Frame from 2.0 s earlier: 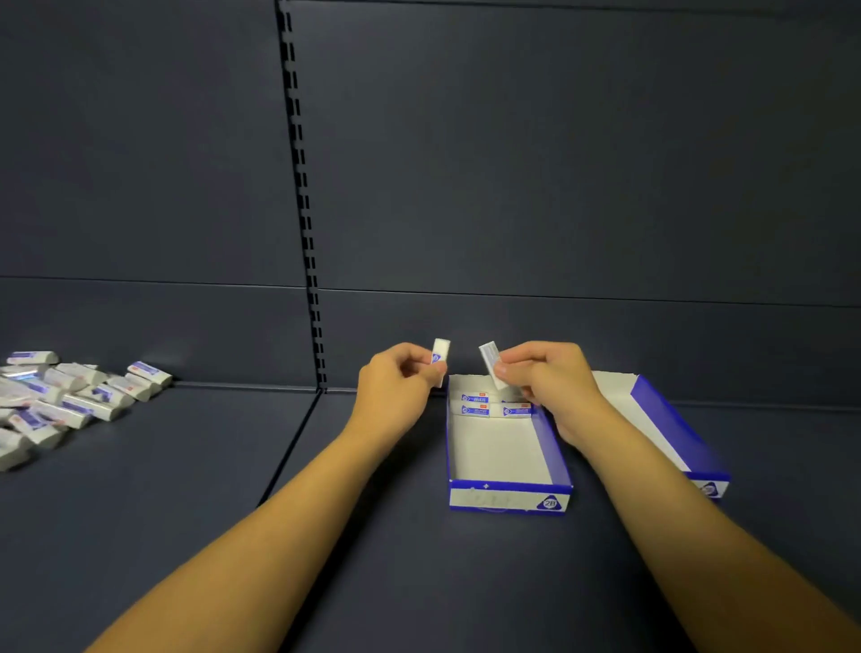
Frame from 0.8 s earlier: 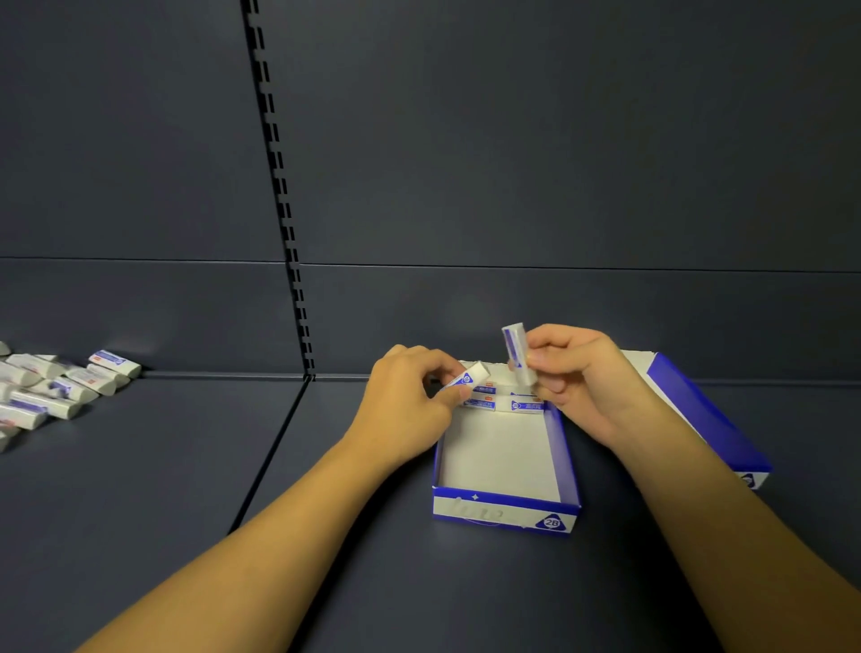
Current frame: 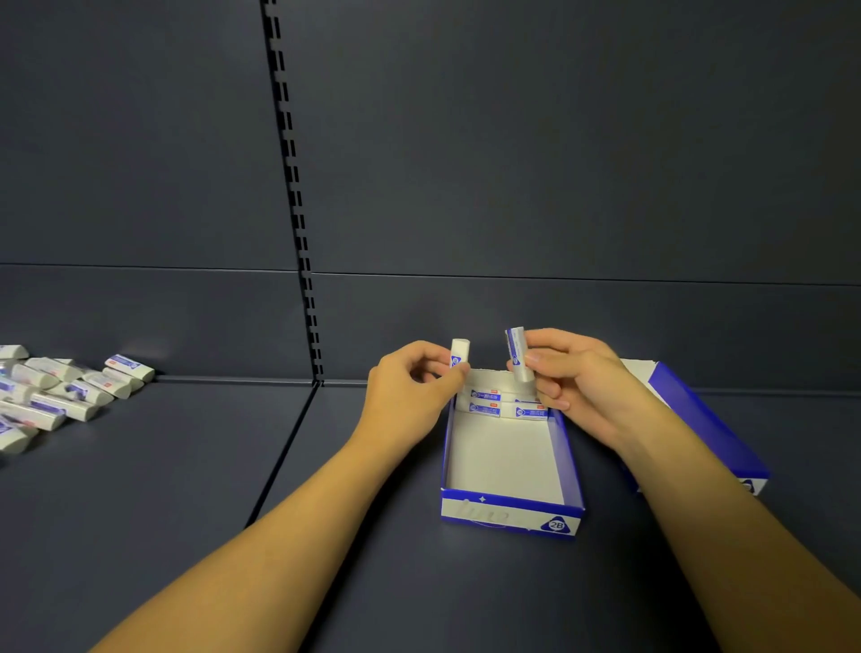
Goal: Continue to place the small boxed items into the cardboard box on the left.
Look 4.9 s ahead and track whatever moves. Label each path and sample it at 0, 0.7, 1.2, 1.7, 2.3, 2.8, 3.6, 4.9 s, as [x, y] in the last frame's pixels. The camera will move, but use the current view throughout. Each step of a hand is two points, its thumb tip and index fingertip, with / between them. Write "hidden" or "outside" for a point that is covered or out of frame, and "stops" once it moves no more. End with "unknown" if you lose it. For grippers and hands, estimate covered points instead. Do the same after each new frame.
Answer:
small white and blue eraser: [519, 354] [500, 391] [479, 404] [476, 410] [471, 414] [479, 419] stops
small white and blue eraser: [459, 358] [452, 358] [454, 364] [458, 369] [460, 371] [470, 353] [516, 410] [522, 420]
left hand: [464, 364]/[459, 364] [456, 363]/[454, 366] [458, 371]/[454, 374] [462, 375]/[458, 378] [463, 378]/[460, 381] [476, 361]/[470, 363] [453, 390]/[457, 373] [453, 394]/[452, 366]
right hand: [525, 362]/[509, 345] [505, 396]/[503, 378] [479, 417]/[477, 398] [475, 411]/[480, 399] [470, 404]/[475, 400] [480, 374]/[477, 348] [511, 404]/[507, 395] [515, 412]/[521, 391]

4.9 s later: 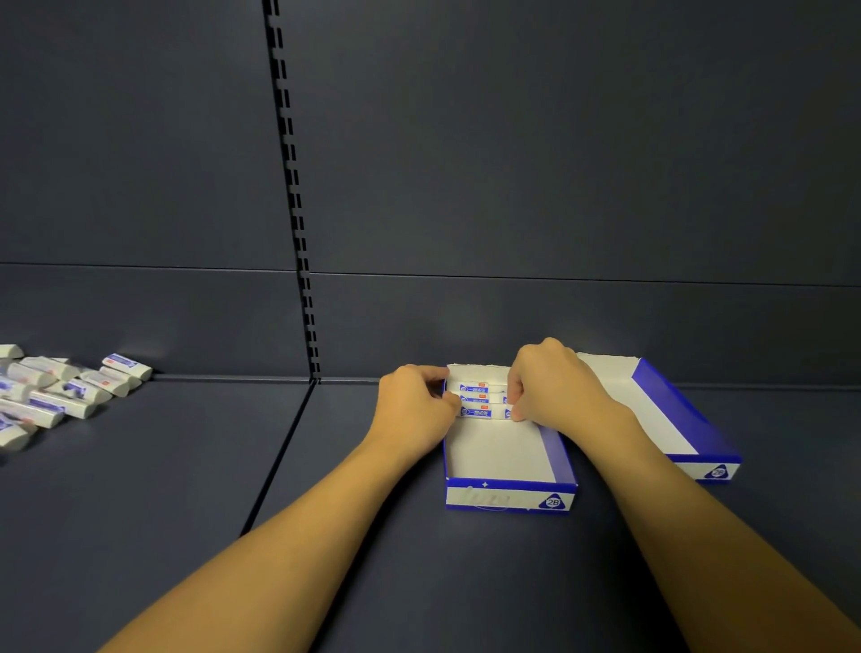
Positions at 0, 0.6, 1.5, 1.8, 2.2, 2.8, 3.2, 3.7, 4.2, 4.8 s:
small white and blue eraser: hidden hidden hidden hidden hidden hidden hidden hidden [121, 321] [350, 415]
small white and blue eraser: hidden hidden hidden hidden hidden hidden outside outside [21, 305] [221, 382]
left hand: [447, 389]/[445, 363] [365, 346]/[370, 352] outside outside outside outside/[23, 374] outside outside [10, 301]/[29, 299] [223, 384]/[218, 383]
right hand: [506, 406]/[512, 386] [513, 321]/[501, 317] [123, 461]/[110, 468] [88, 464]/[97, 450] [93, 385]/[95, 378] [66, 366]/[72, 363] [77, 354]/[76, 354] [61, 370]/[68, 364] [135, 333]/[120, 324] [361, 449]/[355, 441]

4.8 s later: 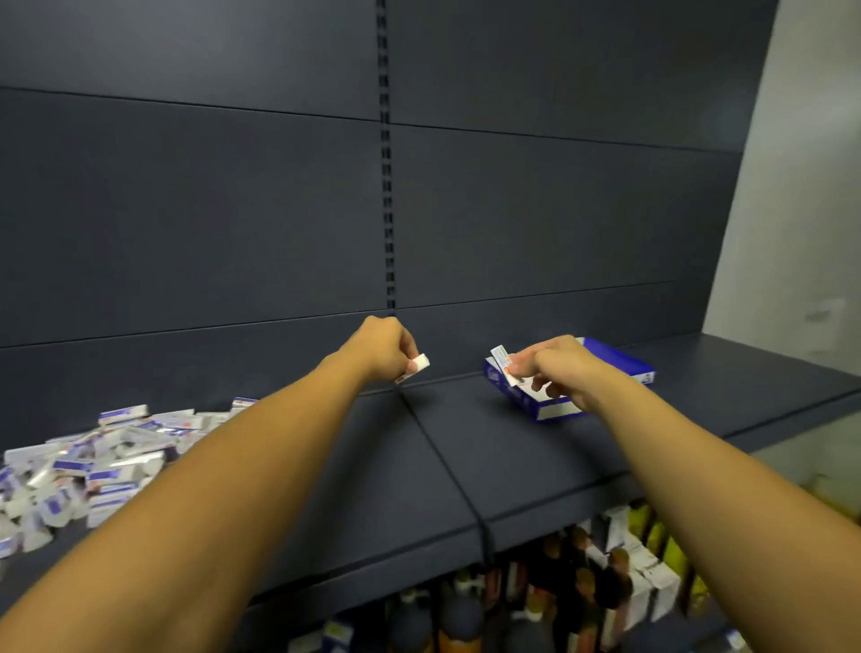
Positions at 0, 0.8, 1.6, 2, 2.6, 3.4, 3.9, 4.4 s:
small white and blue eraser: [504, 364] [564, 337] [539, 323] [547, 334] [536, 343] [541, 360] [543, 355] [543, 351]
small white and blue eraser: [413, 368] [500, 339] [496, 325] [495, 333] [489, 349] [481, 352] stops
left hand: [410, 370]/[416, 367] [498, 338]/[496, 336] [494, 320]/[492, 317] [493, 330]/[491, 326] [486, 350]/[492, 345] [478, 354]/[484, 347] stops
right hand: [517, 377]/[510, 376] [563, 344]/[560, 344] [532, 334]/[528, 335] [532, 348]/[531, 340] [524, 356]/[525, 347] [521, 364]/[518, 360] [524, 358]/[521, 354] [533, 357]/[531, 357]

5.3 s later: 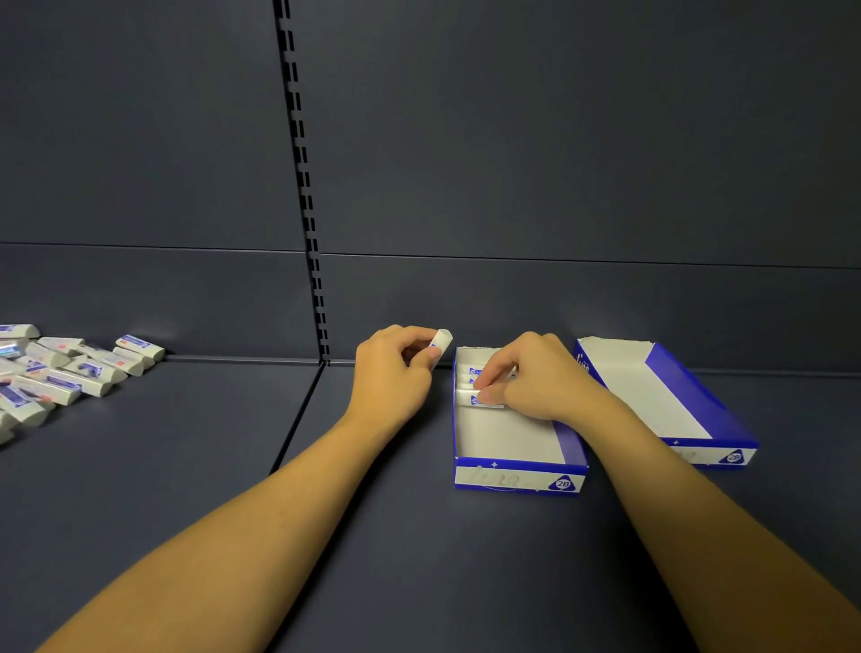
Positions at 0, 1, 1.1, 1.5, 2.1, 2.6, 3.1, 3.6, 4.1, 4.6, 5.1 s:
small white and blue eraser: [437, 346] [478, 322] [489, 324] [515, 354] [527, 400] [529, 398] [528, 408] [532, 411] [534, 415] hidden hidden
blue and white open cardboard box: [517, 427] [517, 427] [517, 427] [517, 427] [512, 422] [512, 420] [513, 419] [515, 422] [512, 376] stops
left hand: [431, 347]/[443, 339] [476, 316]/[474, 318] [485, 319]/[483, 322] [453, 347]/[455, 340] [468, 400]/[456, 346] [484, 410]/[462, 370] [481, 409]/[461, 372] [488, 414]/[468, 381] [297, 380]/[305, 366] outside outside
right hand: [476, 387]/[473, 380] [497, 334]/[497, 313] [495, 337]/[496, 317] [521, 354]/[517, 345] [529, 392]/[521, 384] [541, 382]/[536, 386] [531, 394]/[537, 393] [530, 398]/[537, 396] [500, 354]/[509, 337] [287, 379]/[302, 374] [56, 371]/[78, 354]

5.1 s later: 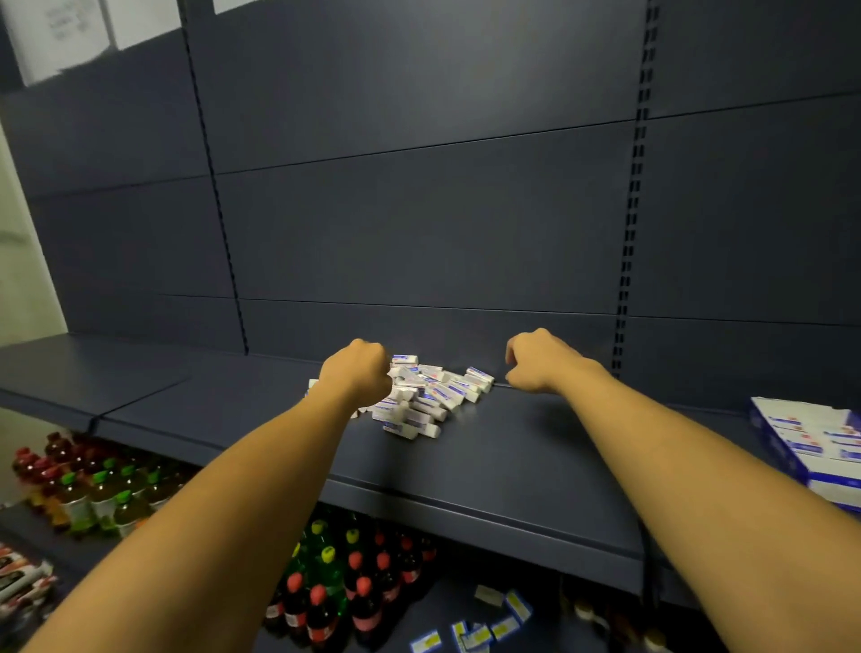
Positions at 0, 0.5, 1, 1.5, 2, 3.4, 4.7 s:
small white and blue eraser: hidden hidden hidden hidden [430, 373] [656, 436] outside
small white and blue eraser: [405, 359] [405, 359] [405, 359] [413, 361] [398, 344] [581, 377] [774, 374]
left hand: [375, 379]/[377, 377] [367, 374]/[376, 368] [379, 357]/[388, 355] [398, 357]/[401, 354] [388, 345]/[387, 342] [562, 385]/[563, 384] [776, 382]/[775, 383]
right hand: [523, 375]/[518, 368] [455, 370]/[447, 367] [453, 356]/[448, 354] [455, 361]/[454, 361] [428, 378]/[434, 373] [657, 453]/[664, 453] outside

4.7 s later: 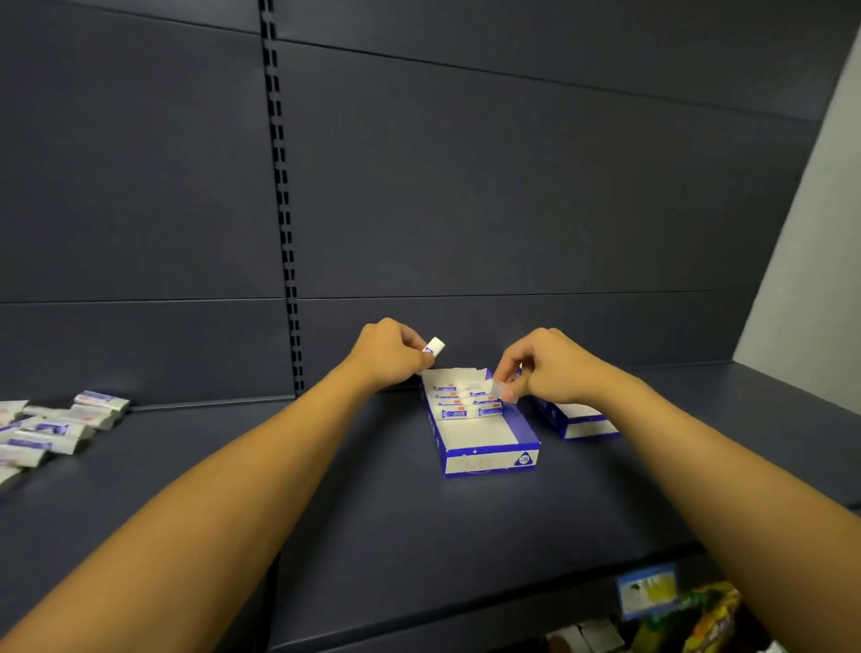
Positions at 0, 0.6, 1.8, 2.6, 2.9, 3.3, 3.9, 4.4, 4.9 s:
small white and blue eraser: [498, 390] [465, 431] [457, 422] stops
small white and blue eraser: [430, 349] [423, 354] [414, 346] [429, 343] [445, 348] [466, 360] [480, 378] [494, 426] [499, 428]
left hand: [429, 358]/[429, 359] [422, 362]/[423, 362] [417, 350]/[413, 349] [431, 351]/[431, 350] [445, 355]/[445, 351] [463, 370]/[466, 364] [478, 383]/[481, 375] [488, 405]/[495, 411] [513, 428]/[486, 416]
right hand: [503, 396]/[496, 389] [467, 434]/[455, 430] [451, 421]/[445, 412] [482, 381]/[484, 380] [506, 382]/[516, 382] [508, 408]/[518, 404] [504, 406]/[516, 409] stops

